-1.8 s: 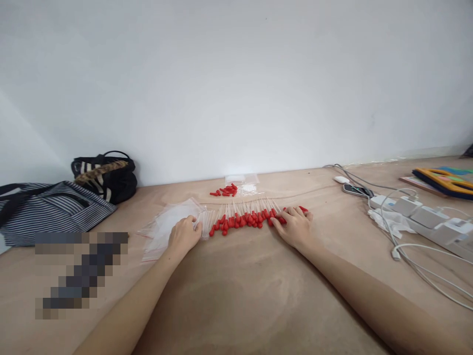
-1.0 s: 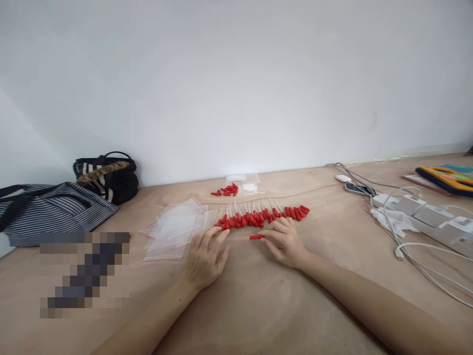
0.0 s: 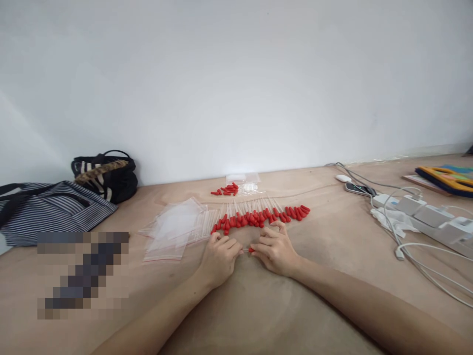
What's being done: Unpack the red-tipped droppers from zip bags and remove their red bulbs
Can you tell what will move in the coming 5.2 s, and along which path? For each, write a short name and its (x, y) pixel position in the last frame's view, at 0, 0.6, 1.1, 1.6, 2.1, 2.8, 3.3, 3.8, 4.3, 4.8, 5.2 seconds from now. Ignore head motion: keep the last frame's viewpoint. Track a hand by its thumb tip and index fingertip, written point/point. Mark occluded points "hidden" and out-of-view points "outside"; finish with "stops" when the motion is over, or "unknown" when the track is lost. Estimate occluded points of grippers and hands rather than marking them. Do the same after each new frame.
red-bulb dropper: (250, 249) (263, 239) (300, 205) hidden hidden hidden hidden hidden hidden hidden hidden
red-bulb dropper: hidden hidden hidden hidden (284, 217) (248, 248) (249, 250) (263, 239) (299, 209) hidden hidden
clear dropper tube: hidden (234, 245) (200, 219) hidden hidden hidden hidden hidden hidden hidden hidden
clear dropper tube: hidden hidden hidden hidden hidden hidden hidden (233, 244) (199, 223) hidden hidden
left hand: (240, 248)/(239, 255) (230, 246)/(231, 254) (199, 220)/(201, 222) (200, 222)/(200, 222) (209, 232)/(211, 229) (239, 247)/(241, 247) (242, 250)/(237, 255) (230, 246)/(229, 250) (197, 222)/(199, 223) (202, 217)/(199, 218) (225, 247)/(220, 254)
right hand: (252, 250)/(253, 251) (265, 237)/(262, 239) (300, 202)/(302, 205) (283, 214)/(289, 220) (282, 214)/(289, 226) (253, 248)/(258, 247) (252, 250)/(250, 248) (266, 237)/(262, 239) (292, 207)/(296, 210) (280, 214)/(284, 217) (285, 214)/(289, 220)

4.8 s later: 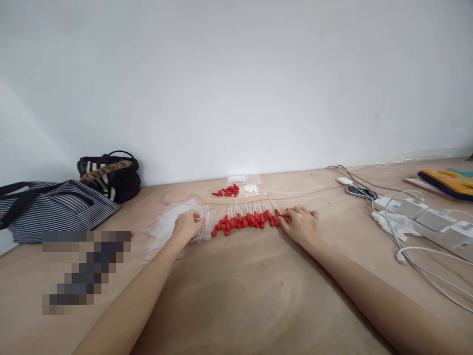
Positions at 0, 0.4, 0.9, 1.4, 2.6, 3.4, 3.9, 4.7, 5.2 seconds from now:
red-bulb dropper: (285, 219) (287, 217) (252, 247) (249, 247) (292, 217) hidden hidden hidden hidden
red-bulb dropper: hidden hidden hidden hidden hidden (276, 213) (258, 239) (251, 248) (254, 250)
left hand: (203, 218)/(200, 219) (225, 248)/(221, 255) (238, 250)/(240, 246) (239, 247)/(239, 253) (195, 225)/(197, 221) (199, 220)/(199, 220) (235, 245)/(236, 237) (246, 247)/(243, 253) (245, 248)/(244, 254)
right hand: (281, 216)/(284, 219) (286, 216)/(290, 222) (257, 247)/(261, 247) (251, 250)/(250, 249) (282, 214)/(290, 217) (274, 207)/(278, 211) (262, 235)/(265, 240) (254, 248)/(253, 248) (261, 246)/(258, 249)

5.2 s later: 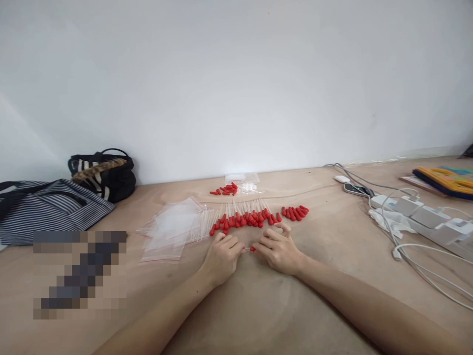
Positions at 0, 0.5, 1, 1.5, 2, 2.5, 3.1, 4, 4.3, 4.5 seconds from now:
red-bulb dropper: (253, 249) (284, 218) hidden hidden hidden hidden hidden hidden hidden hidden
red-bulb dropper: hidden hidden hidden hidden (272, 218) (280, 228) (271, 249) (248, 252) (257, 250) (281, 221)
clear dropper tube: (244, 248) (232, 238) (187, 222) hidden hidden hidden hidden hidden hidden hidden
left hand: (243, 247)/(242, 254) (228, 239)/(233, 240) (189, 223)/(189, 219) (187, 221)/(188, 219) (210, 228)/(212, 227) (212, 229)/(214, 229) (236, 245)/(242, 232) (244, 248)/(241, 253) (238, 247)/(237, 252) (231, 242)/(234, 245)
right hand: (259, 245)/(256, 249) (278, 218)/(279, 218) (274, 215)/(278, 218) (270, 216)/(278, 222) (274, 216)/(281, 222) (278, 225)/(283, 232) (276, 251)/(283, 260) (250, 253)/(251, 254) (259, 248)/(258, 250) (277, 221)/(276, 223)

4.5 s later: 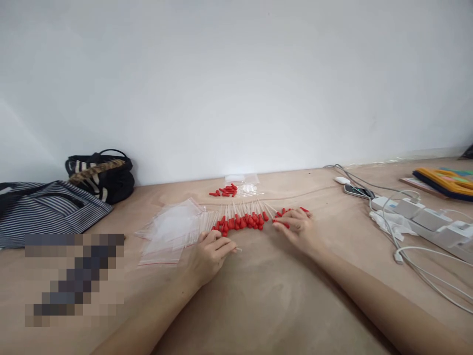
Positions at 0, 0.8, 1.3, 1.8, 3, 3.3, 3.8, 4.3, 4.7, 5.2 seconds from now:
red-bulb dropper: hidden (282, 212) (283, 208) (287, 217) (249, 257) (264, 237) (293, 212) hidden hidden hidden
clear dropper tube: (237, 248) (192, 230) hidden hidden hidden hidden hidden hidden hidden hidden
clear dropper tube: hidden hidden hidden hidden hidden (241, 251) (182, 223) hidden hidden hidden
left hand: (230, 246)/(234, 249) (186, 229)/(194, 232) (178, 216)/(179, 213) (187, 223)/(182, 228) (242, 254)/(241, 260) (237, 250)/(238, 255) (182, 221)/(183, 221) (184, 224)/(182, 225) (181, 218)/(182, 222) (231, 250)/(233, 253)
right hand: (277, 224)/(276, 226) (280, 212)/(281, 217) (283, 206)/(283, 209) (285, 216)/(285, 218) (251, 257)/(253, 259) (266, 237)/(264, 238) (286, 210)/(290, 214) (278, 217)/(280, 220) (269, 224)/(277, 224) (280, 216)/(282, 223)

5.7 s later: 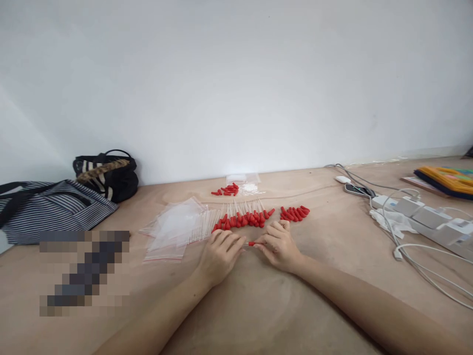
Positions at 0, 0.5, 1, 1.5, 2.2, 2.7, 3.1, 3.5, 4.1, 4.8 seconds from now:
red-bulb dropper: (251, 244) (249, 250) (257, 247) (281, 212) hidden hidden hidden hidden hidden hidden
red-bulb dropper: hidden hidden hidden hidden (271, 215) (272, 216) (255, 239) (247, 245) (261, 242) (285, 209)
clear dropper tube: hidden hidden (242, 247) (194, 218) hidden hidden hidden hidden hidden hidden
clear dropper tube: hidden hidden hidden hidden hidden hidden hidden hidden (233, 244) (197, 217)
left hand: (241, 247)/(245, 241) (242, 247)/(240, 253) (236, 246)/(235, 252) (196, 216)/(196, 217) (196, 216)/(192, 216) (219, 240)/(219, 242) (233, 246)/(239, 237) (241, 248)/(240, 250) (232, 244)/(233, 251) (196, 219)/(196, 216)
right hand: (257, 242)/(257, 244) (250, 249)/(249, 249) (258, 246)/(255, 249) (276, 212)/(279, 214) (271, 217)/(271, 215) (273, 215)/(274, 218) (266, 240)/(261, 237) (247, 254)/(245, 242) (258, 242)/(258, 245) (281, 208)/(283, 212)

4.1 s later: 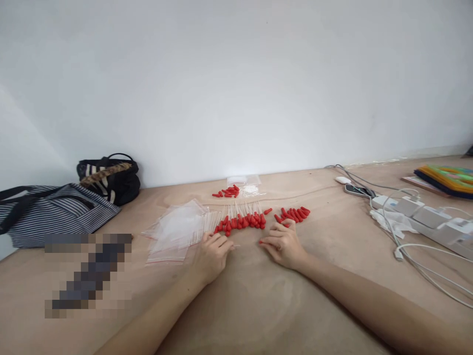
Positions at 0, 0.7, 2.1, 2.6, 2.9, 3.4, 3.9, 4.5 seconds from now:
red-bulb dropper: (263, 244) (287, 210) hidden hidden hidden hidden hidden hidden
red-bulb dropper: hidden hidden (264, 223) (264, 223) (258, 232) (250, 245) (250, 250) (281, 213)
clear dropper tube: (236, 246) (200, 218) hidden hidden hidden hidden hidden hidden
left hand: (235, 246)/(235, 252) (199, 220)/(199, 218) (217, 243)/(219, 245) (217, 244)/(219, 246) (230, 245)/(234, 244) (239, 244)/(241, 245) (241, 248)/(240, 255) (223, 237)/(227, 235)
right hand: (260, 243)/(260, 246) (283, 209)/(285, 213) (264, 219)/(266, 221) (265, 221)/(266, 223) (259, 241)/(256, 238) (255, 249)/(253, 243) (251, 251)/(252, 252) (278, 213)/(278, 215)

